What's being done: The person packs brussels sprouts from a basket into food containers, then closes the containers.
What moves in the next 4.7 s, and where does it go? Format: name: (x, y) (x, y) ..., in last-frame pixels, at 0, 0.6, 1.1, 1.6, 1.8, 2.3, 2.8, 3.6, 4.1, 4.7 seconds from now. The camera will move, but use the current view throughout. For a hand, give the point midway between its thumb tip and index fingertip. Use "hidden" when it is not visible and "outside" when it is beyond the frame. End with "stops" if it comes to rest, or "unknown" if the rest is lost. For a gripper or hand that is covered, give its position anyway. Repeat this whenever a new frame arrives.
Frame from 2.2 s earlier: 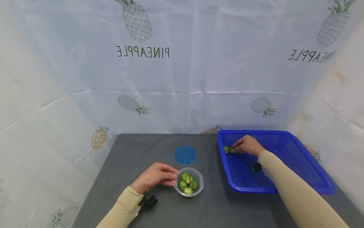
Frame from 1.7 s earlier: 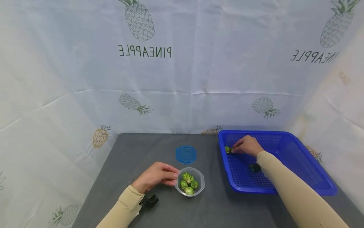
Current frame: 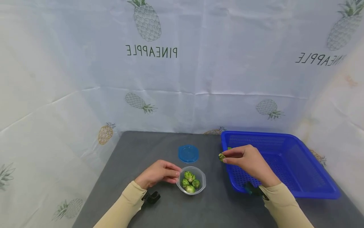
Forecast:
small green brussels sprout: (221, 156) (188, 174) (186, 178) (185, 181) stops
right hand: (222, 159) (188, 178) (185, 181) (185, 185) (185, 186) (209, 163) (236, 145) (234, 151) (231, 150) (230, 151)

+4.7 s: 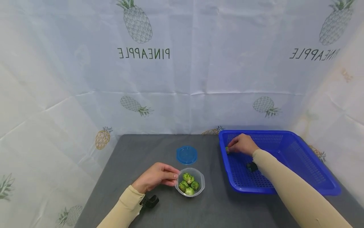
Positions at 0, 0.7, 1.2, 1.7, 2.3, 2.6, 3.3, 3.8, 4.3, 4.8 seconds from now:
small green brussels sprout: (228, 150) (236, 146) (226, 147) (191, 167) (187, 178) (186, 180) stops
left hand: (178, 177) (178, 177) (177, 176) (176, 175) (175, 175) (175, 175) (175, 175) (175, 154) (176, 154) (172, 150)
right hand: (228, 150) (238, 146) (227, 146) (193, 168) (187, 181) (186, 182) (195, 158) (198, 154) (195, 154) (196, 149)

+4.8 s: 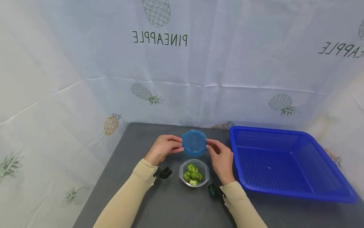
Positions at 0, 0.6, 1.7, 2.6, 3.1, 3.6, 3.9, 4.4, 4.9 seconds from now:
translucent blue round lid: (195, 143) (194, 157) (194, 171) (195, 172) (194, 169) stops
left hand: (182, 144) (180, 155) (182, 164) (182, 168) stops
right hand: (207, 144) (208, 159) (205, 169) (207, 167) (205, 167) stops

